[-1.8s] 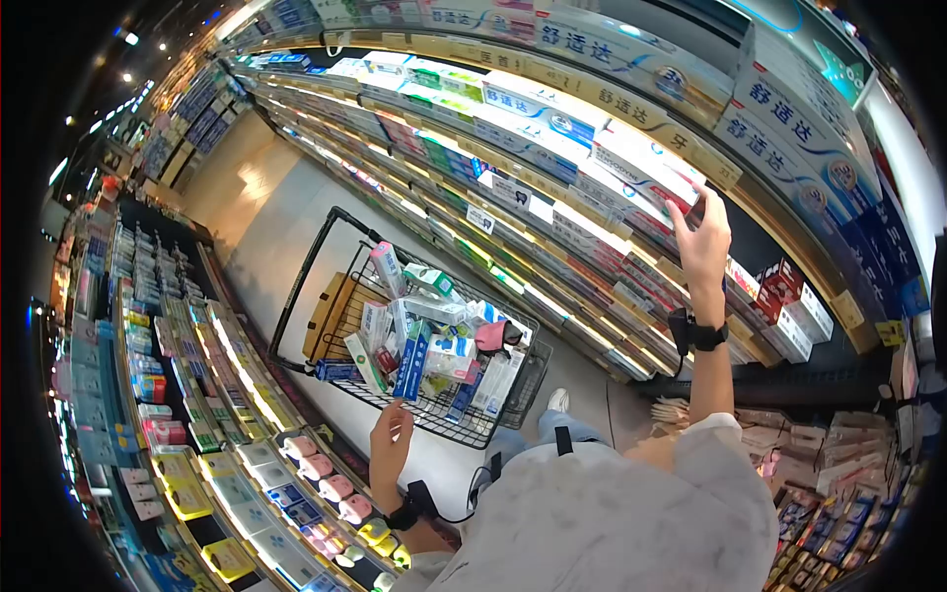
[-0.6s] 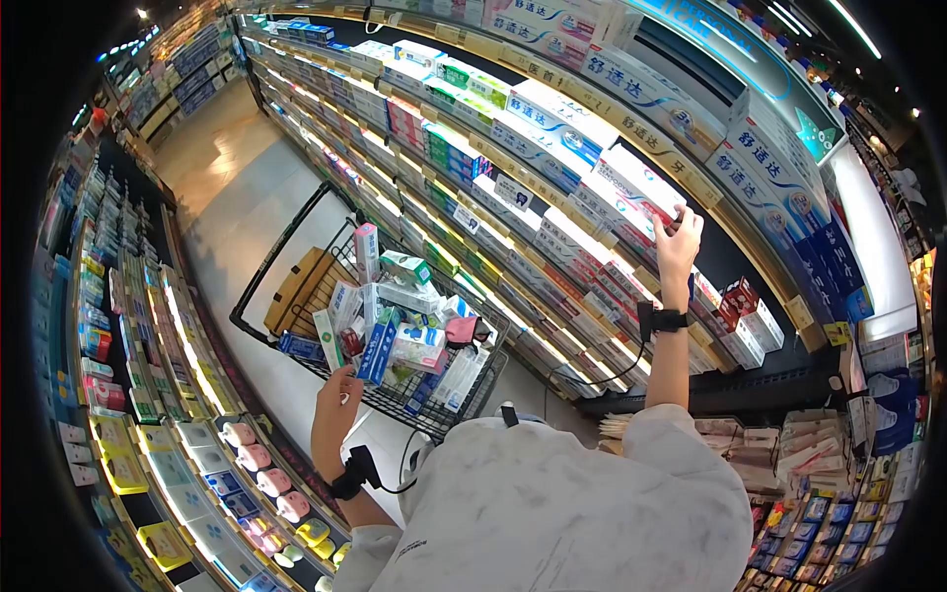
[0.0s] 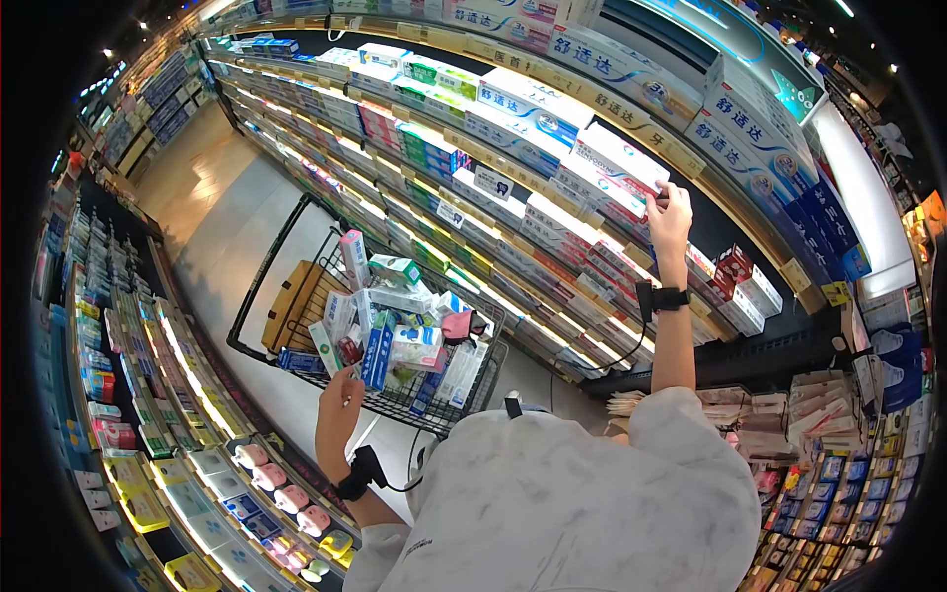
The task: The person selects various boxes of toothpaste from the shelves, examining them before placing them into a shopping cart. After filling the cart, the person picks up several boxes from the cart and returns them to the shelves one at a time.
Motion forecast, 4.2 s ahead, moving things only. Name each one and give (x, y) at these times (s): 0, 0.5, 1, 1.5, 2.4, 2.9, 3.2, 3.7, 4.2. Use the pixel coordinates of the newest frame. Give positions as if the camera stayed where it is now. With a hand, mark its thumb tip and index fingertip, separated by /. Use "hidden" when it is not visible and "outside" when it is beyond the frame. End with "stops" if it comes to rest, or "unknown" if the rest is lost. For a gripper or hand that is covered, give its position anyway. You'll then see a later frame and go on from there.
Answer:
white and green toothpaste box: (324, 348) (324, 348) (324, 348) (318, 344) (320, 341) (360, 368) (349, 418) (261, 490) (210, 512)
left hand: (361, 384)/(353, 371) (360, 384)/(354, 370) (333, 378)/(330, 373) (327, 358)/(323, 355) (326, 340)/(318, 345) (363, 381)/(349, 368) (347, 449)/(328, 423) (256, 519)/(245, 501) (203, 524)/(194, 521)
right hand: (650, 195)/(659, 183) (652, 195)/(659, 182) (631, 226)/(635, 210) (471, 342)/(466, 333) (521, 396)/(519, 389) (467, 416)/(462, 391) (440, 466)/(421, 403) (293, 497)/(288, 472) (211, 508)/(198, 487)

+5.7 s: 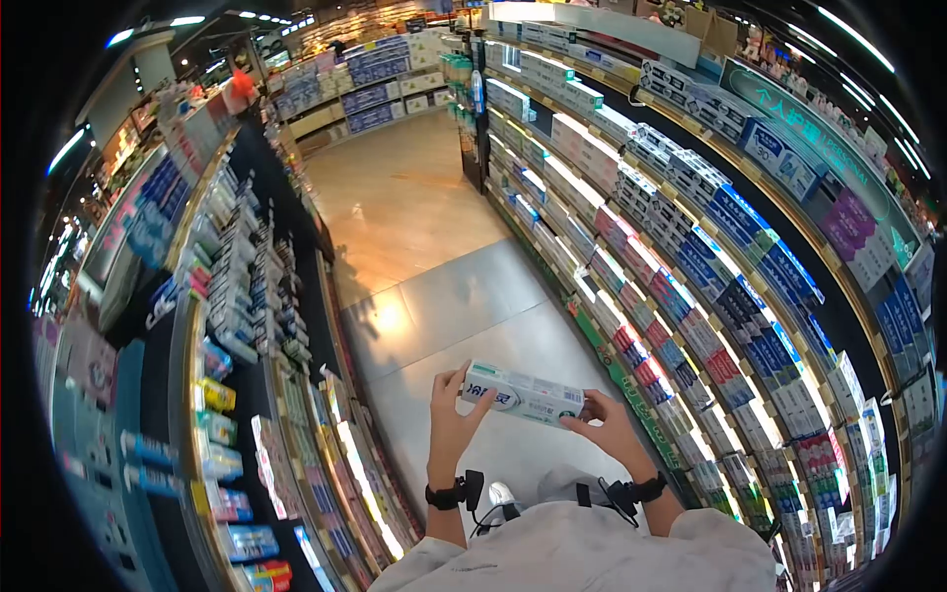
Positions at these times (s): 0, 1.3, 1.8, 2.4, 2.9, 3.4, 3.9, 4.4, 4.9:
white and green toothpaste box: (521, 395) (593, 94) (601, 95) (586, 85) stops
left hand: (492, 395)/(469, 363) (505, 129)/(507, 122) (523, 58)/(532, 47) (531, 50)/(537, 43) (527, 46)/(523, 29) (529, 48)/(525, 29) (538, 49)/(534, 30) (540, 53)/(542, 45) (508, 71)/(514, 68)
right hand: (563, 424)/(572, 401) (598, 110)/(611, 111) (614, 114)/(625, 105) (597, 99)/(607, 95) (597, 93)/(605, 96) (597, 96)/(606, 95) (596, 95)/(605, 95) (596, 98)/(605, 97) (587, 102)/(604, 95)

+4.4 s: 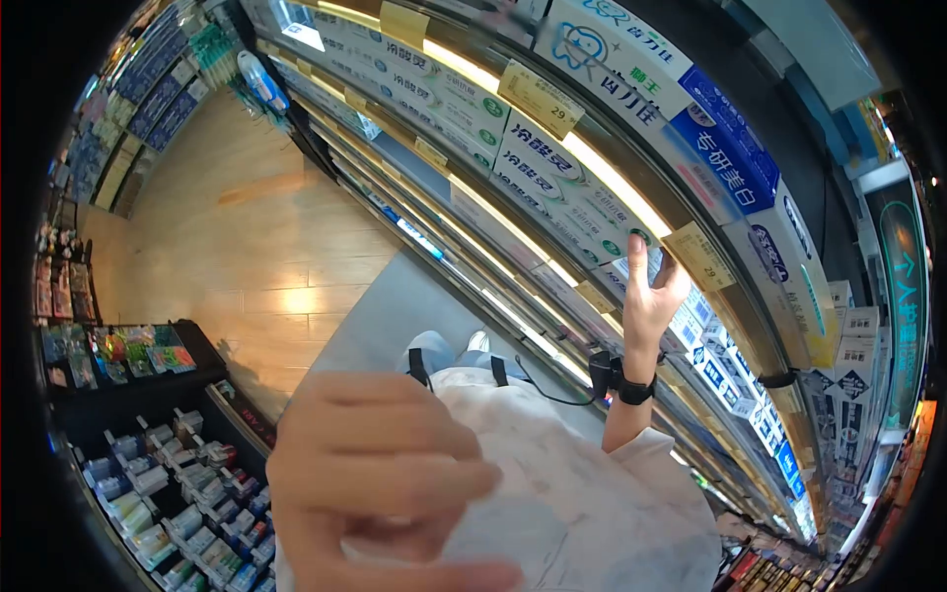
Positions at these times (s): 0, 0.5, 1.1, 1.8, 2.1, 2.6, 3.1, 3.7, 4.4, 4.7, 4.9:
black wire shopping cart: hidden (678, 555) (678, 555) (678, 555) (678, 555) (678, 555) (678, 555) (678, 555) (704, 557) (704, 540) (700, 535)
left hand: (477, 525)/(496, 557) (274, 245)/(286, 221) (519, 239)/(513, 160) (560, 232)/(536, 162) (551, 245)/(538, 172) (557, 259)/(555, 192) (669, 456)/(671, 456) outside outside outside/(697, 585) (685, 587)/(693, 574)
right hand: (628, 244)/(652, 226) (606, 287)/(666, 265) (601, 522)/(639, 522) (597, 573)/(620, 570) unknown

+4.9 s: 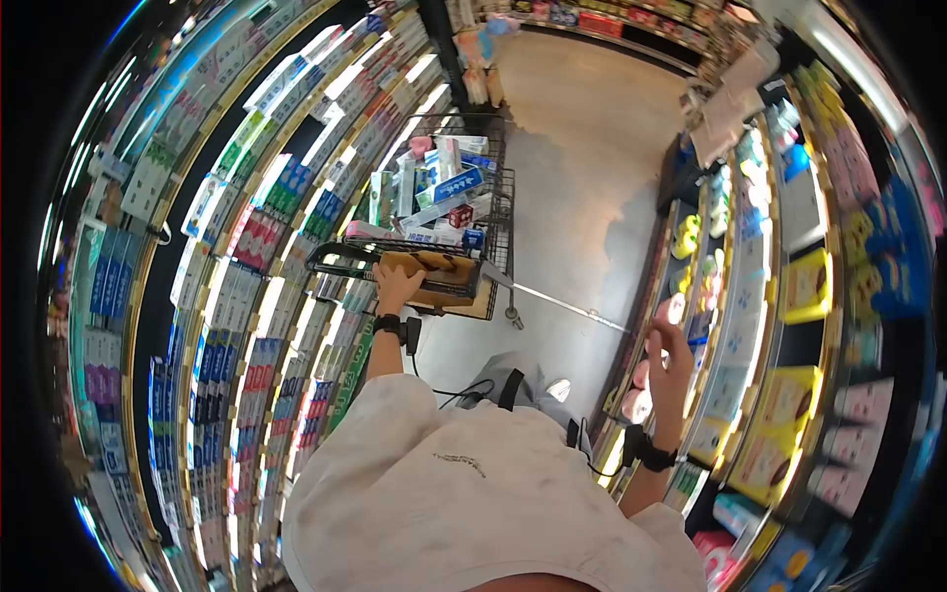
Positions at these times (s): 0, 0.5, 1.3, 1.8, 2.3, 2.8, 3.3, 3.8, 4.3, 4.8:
white toothpaste box with dark red end: (460, 216) (460, 216) (453, 203) (454, 74) (453, 52) (488, 30) outside outside stops
left hand: (422, 276)/(402, 271) (417, 270)/(404, 264) (404, 201)/(396, 204) (464, 61)/(437, 81) (451, 47)/(413, 56) (488, 27)/(480, 24) outside outside stops
right hand: (654, 335)/(654, 323) (493, 192)/(488, 189) (456, 203)/(449, 199) (444, 49)/(426, 55) (474, 41)/(461, 38) (498, 20)/(485, 18) outside outside outside outside

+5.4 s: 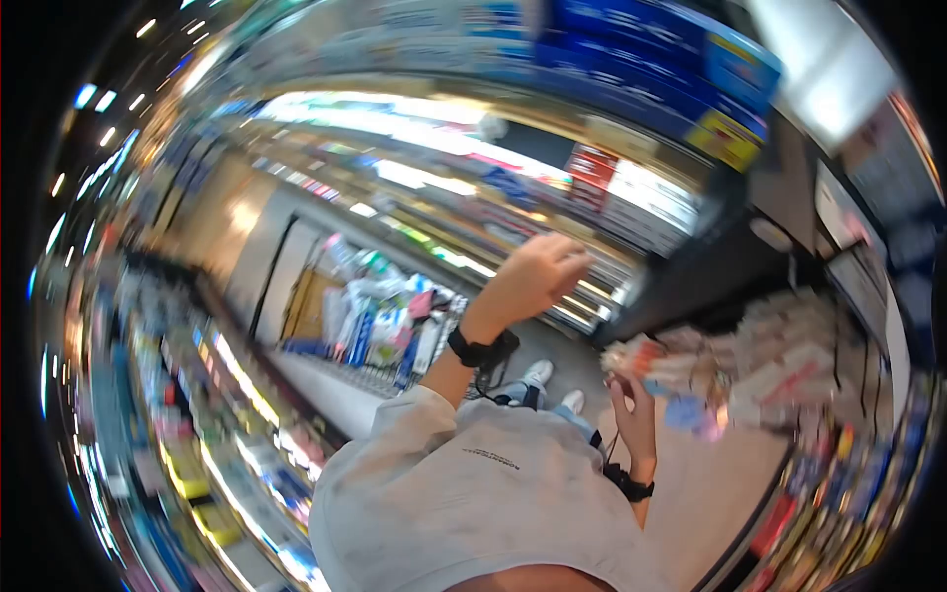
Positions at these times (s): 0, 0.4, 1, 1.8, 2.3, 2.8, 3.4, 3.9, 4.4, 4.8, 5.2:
white and pink toothpaste box: (391, 329) (391, 329) (391, 329) (391, 330) (374, 333) (266, 370) (210, 412) (181, 327) (165, 269) (181, 229) (183, 177)
left hand: (579, 278)/(587, 264) (388, 393)/(383, 391) (324, 497)/(329, 508) (311, 533)/(320, 538) (288, 498)/(298, 506) (245, 464)/(239, 455) (219, 429)/(210, 414) (184, 342)/(176, 325) (167, 271)/(167, 270) (180, 233)/(177, 229) (179, 181)/(175, 182)
right hand: (616, 385)/(615, 373) (536, 379)/(530, 371) (388, 437)/(383, 428) (396, 327)/(408, 329) (376, 321)/(391, 320) (274, 368)/(282, 365) (203, 395)/(214, 407) (180, 311)/(185, 319) (178, 257)/(183, 262) (185, 230)/(191, 224) (188, 174)/(193, 168)

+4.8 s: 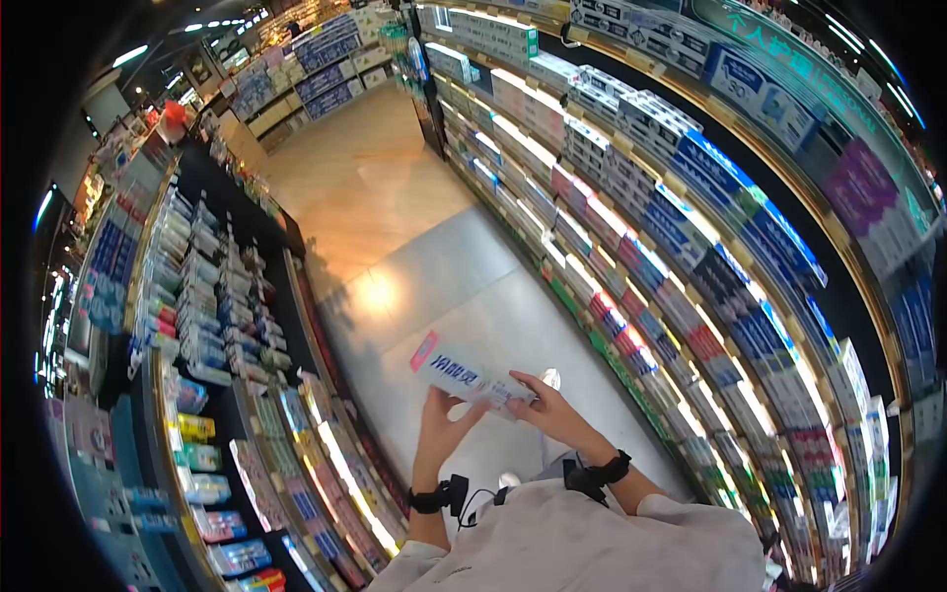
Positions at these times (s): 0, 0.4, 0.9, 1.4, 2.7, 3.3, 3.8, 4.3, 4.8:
white and pink toothpaste box: (473, 376) (501, 169) (521, 98) (531, 60) (549, 56) (551, 60) (550, 63) hidden hidden
left hand: (482, 403)/(455, 364) (479, 180)/(450, 161) (501, 116)/(492, 94) (505, 71)/(508, 54) (510, 68)/(526, 53) (513, 75)/(530, 61) (511, 75)/(529, 64) (532, 107)/(553, 102) (555, 251)/(573, 265)
right hand: (509, 408)/(512, 375) (536, 196)/(537, 181) (548, 116)/(557, 98) (548, 85)/(560, 68) (566, 71)/(577, 64) (564, 67)/(574, 60) (562, 72)/(571, 63) (560, 118)/(569, 112) (525, 353)/(535, 353)

